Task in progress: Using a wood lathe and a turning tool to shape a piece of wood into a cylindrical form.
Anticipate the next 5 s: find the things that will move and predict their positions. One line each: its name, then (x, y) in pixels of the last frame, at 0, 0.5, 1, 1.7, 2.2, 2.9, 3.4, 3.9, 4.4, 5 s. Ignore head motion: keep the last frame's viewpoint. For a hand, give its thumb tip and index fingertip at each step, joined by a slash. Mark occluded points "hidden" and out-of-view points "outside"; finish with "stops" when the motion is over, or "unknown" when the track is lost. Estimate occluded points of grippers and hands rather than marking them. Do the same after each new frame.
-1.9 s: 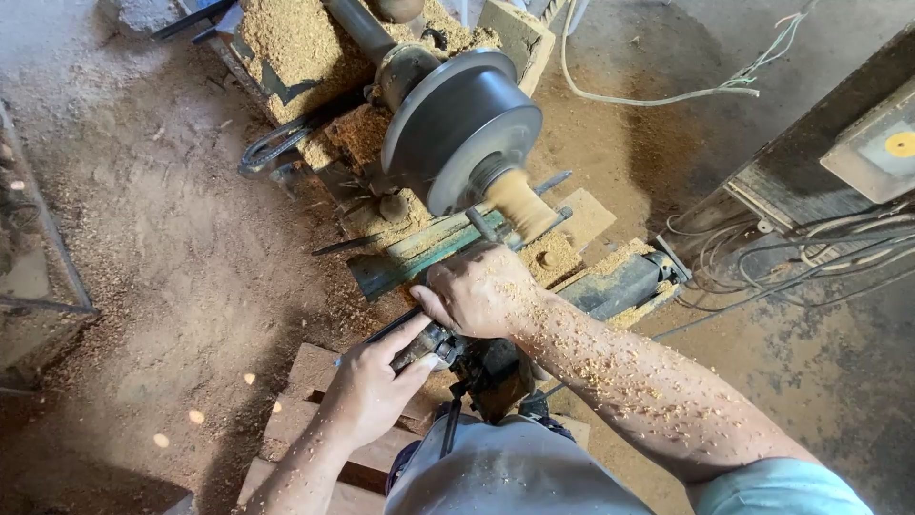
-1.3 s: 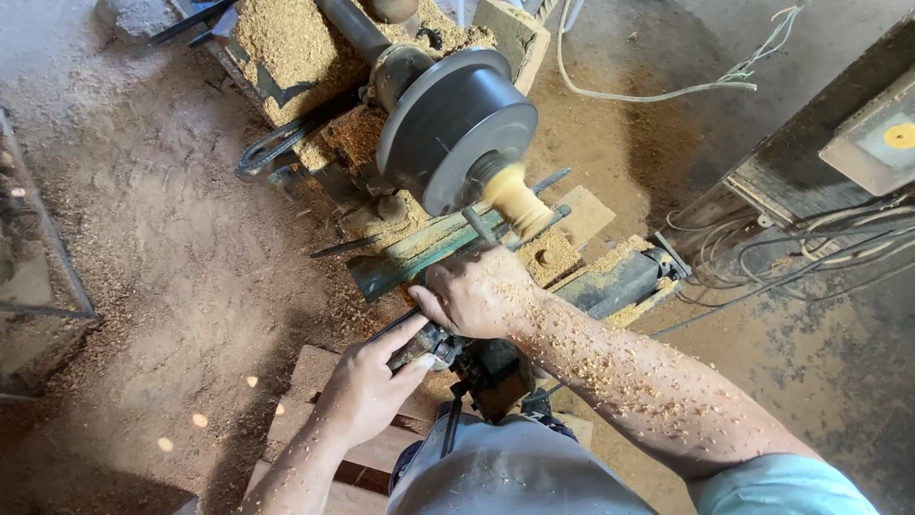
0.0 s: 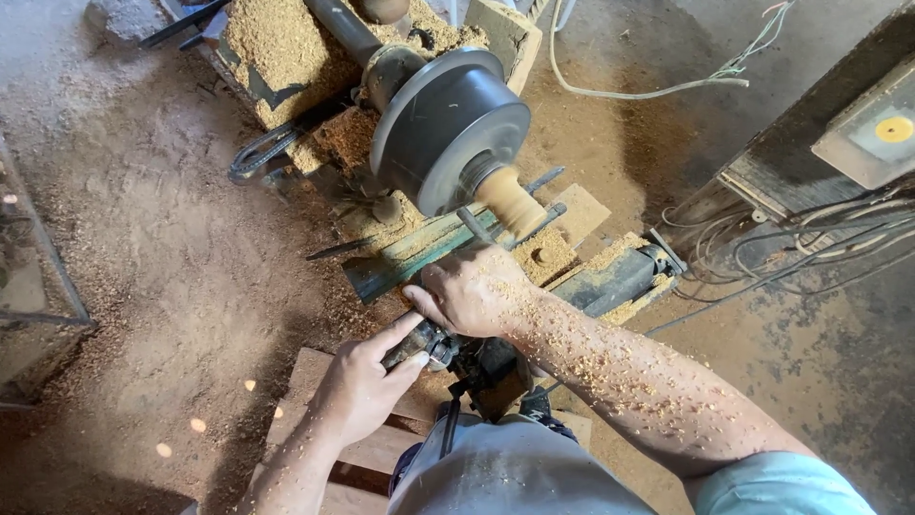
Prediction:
wood turning chisel with dark handle: (422, 336) (423, 334) (423, 332) (423, 331) (414, 358) (370, 416) (322, 383) (436, 459) (429, 377) (439, 330)
left hand: (422, 359)/(419, 314) (424, 358)/(418, 310) (422, 355)/(417, 310) (426, 353)/(418, 307) (419, 384)/(416, 334) (373, 468)/(360, 426) (289, 432)/(300, 382) (372, 507)/(360, 448) (374, 369)/(426, 369) (470, 280)/(485, 288)
right hand: (407, 290)/(444, 291) (406, 288)/(443, 287) (403, 288)/(441, 286) (403, 285)/(434, 284) (392, 331)/(432, 312) (393, 336)/(415, 307) (378, 367)/(402, 371) (407, 463)/(415, 426) (427, 428)/(412, 419) (416, 363)/(423, 346)

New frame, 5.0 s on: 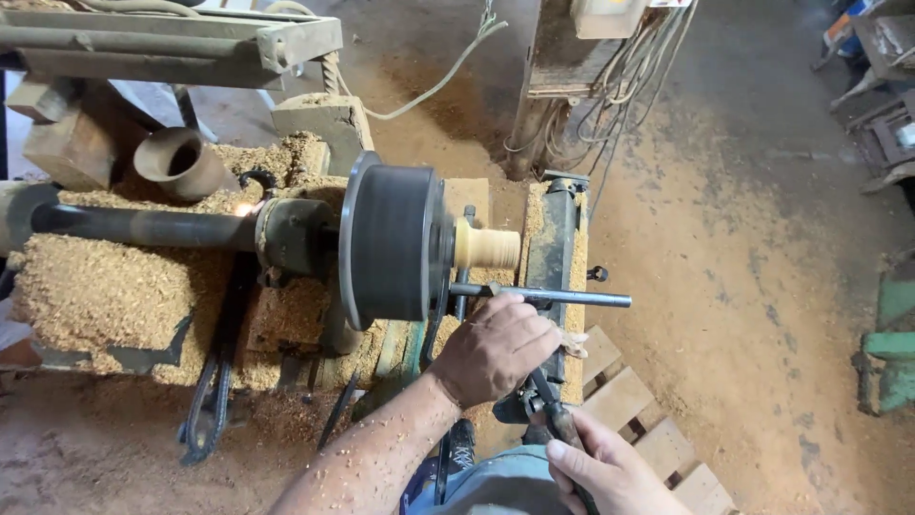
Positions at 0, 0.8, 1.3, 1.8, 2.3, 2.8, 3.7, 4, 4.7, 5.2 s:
wood turning chisel with dark handle: (548, 399) (546, 381) (544, 380) (542, 377) (535, 375) (531, 375) (528, 376) (531, 375) (543, 379) (551, 382)
left hand: (546, 343)/(559, 336) (555, 333)/(556, 317) (557, 333)/(553, 316) (557, 331)/(551, 314) (546, 325)/(541, 311) (543, 322)/(537, 309) (536, 319)/(532, 307) (542, 322)/(537, 311) (552, 323)/(551, 312) (559, 320)/(561, 313)
right hand: (551, 440)/(531, 420) (542, 431)/(541, 434) (540, 429)/(537, 432) (537, 425)/(534, 428) (531, 424)/(527, 425) (530, 422)/(524, 423) (527, 424)/(521, 421) (527, 424)/(523, 422) (536, 428)/(533, 428) (542, 432)/(540, 430)

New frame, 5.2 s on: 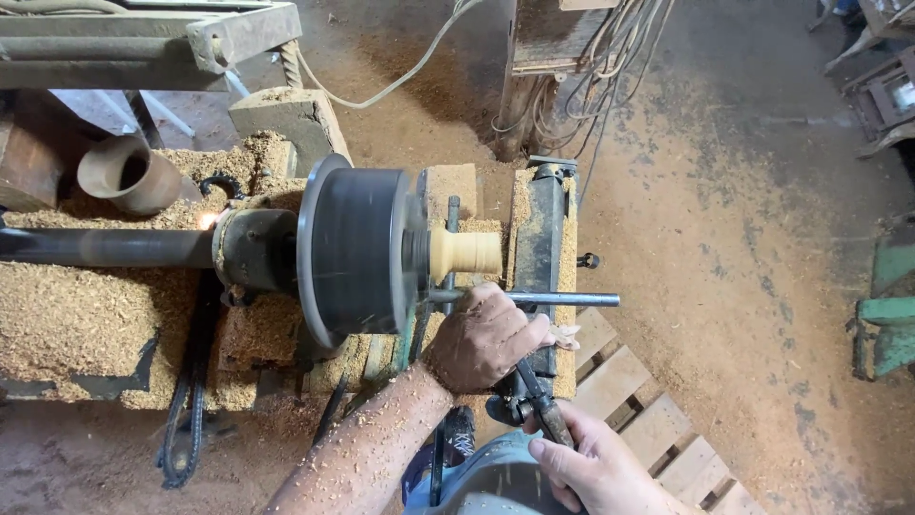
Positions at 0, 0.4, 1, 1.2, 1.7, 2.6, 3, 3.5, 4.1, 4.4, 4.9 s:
left hand: (542, 330)/(545, 321) (551, 334)/(552, 329) (565, 342)/(567, 341) (567, 347)/(567, 339) (569, 350)/(568, 336) (570, 344)/(557, 348) (575, 342)/(563, 341) (579, 349)/(572, 333) (561, 341)/(556, 338) (555, 337)/(551, 334) (542, 332)/(535, 337)

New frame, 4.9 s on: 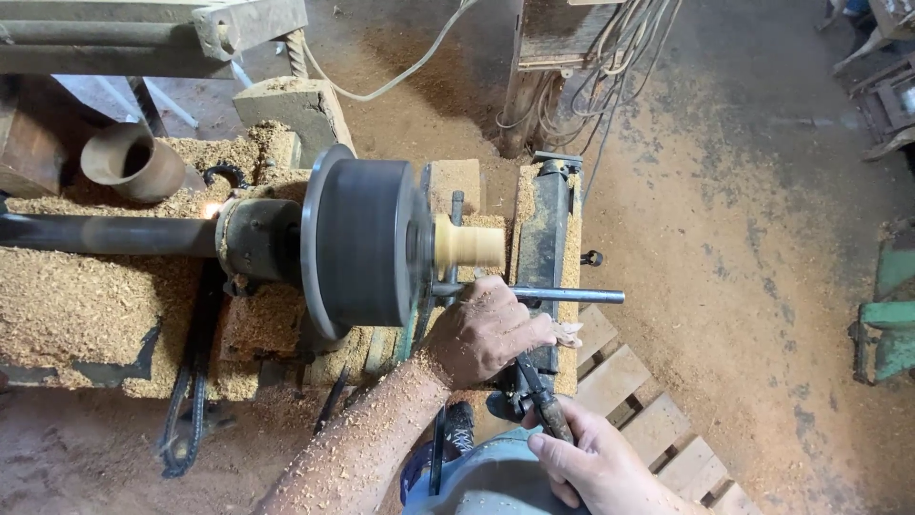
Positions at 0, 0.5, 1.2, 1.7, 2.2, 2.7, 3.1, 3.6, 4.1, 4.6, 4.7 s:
wood turning chisel with dark handle: (536, 388) (529, 385) (520, 386) (518, 382) (518, 380) (516, 379) (565, 408) (604, 456) (552, 493) (515, 478) (524, 483)
left hand: (547, 328)/(540, 333) (533, 329)/(534, 322) (532, 334)/(524, 317) (532, 330)/(519, 315) (534, 328)/(521, 309) (530, 326)/(517, 308) (573, 351)/(569, 356) (587, 401)/(596, 410) (541, 510)/(547, 482) outside outside
right hand: (529, 436)/(526, 432) (524, 432)/(522, 431) (527, 431)/(508, 423) (523, 429)/(511, 421) (519, 427)/(511, 420) (515, 423)/(509, 417) (574, 468)/(569, 449) (610, 488)/(598, 480) outside/(579, 483) outside/(550, 494) outside/(555, 510)

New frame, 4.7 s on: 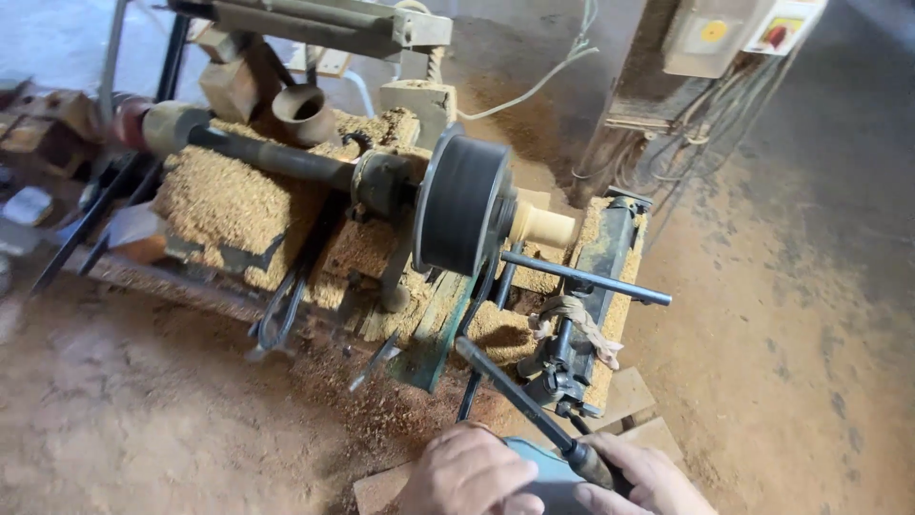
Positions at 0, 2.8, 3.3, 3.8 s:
left hand: (539, 506)/(533, 473) (347, 360)/(358, 366) (348, 360)/(360, 364) (328, 360)/(345, 359)

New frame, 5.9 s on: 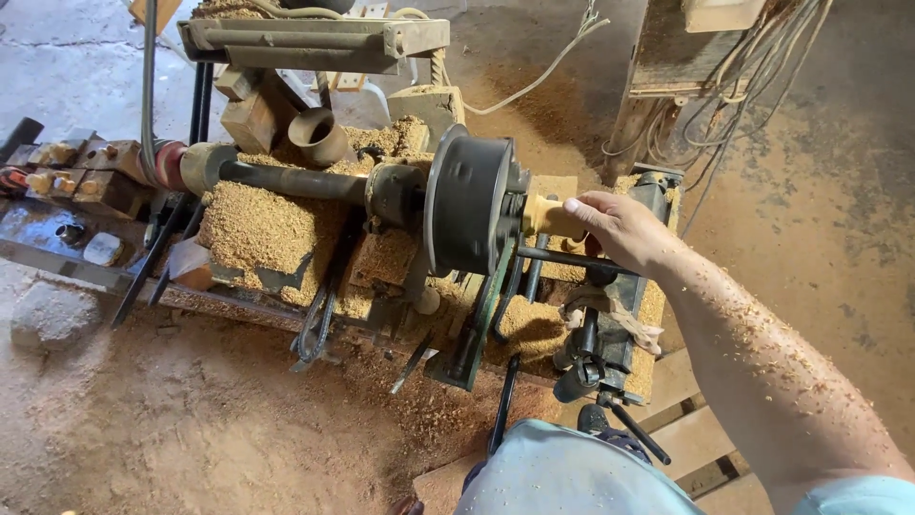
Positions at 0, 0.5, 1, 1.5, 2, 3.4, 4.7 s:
round dark metal lathe chuck: (473, 202) (474, 206) (475, 206) (481, 204) (490, 207) stops
right hand: (568, 199)/(570, 221) (558, 213)/(563, 217) (549, 217)/(561, 212) (530, 225)/(548, 208) (522, 203)/(532, 216) (536, 224)/(550, 209) (535, 233)/(546, 200)

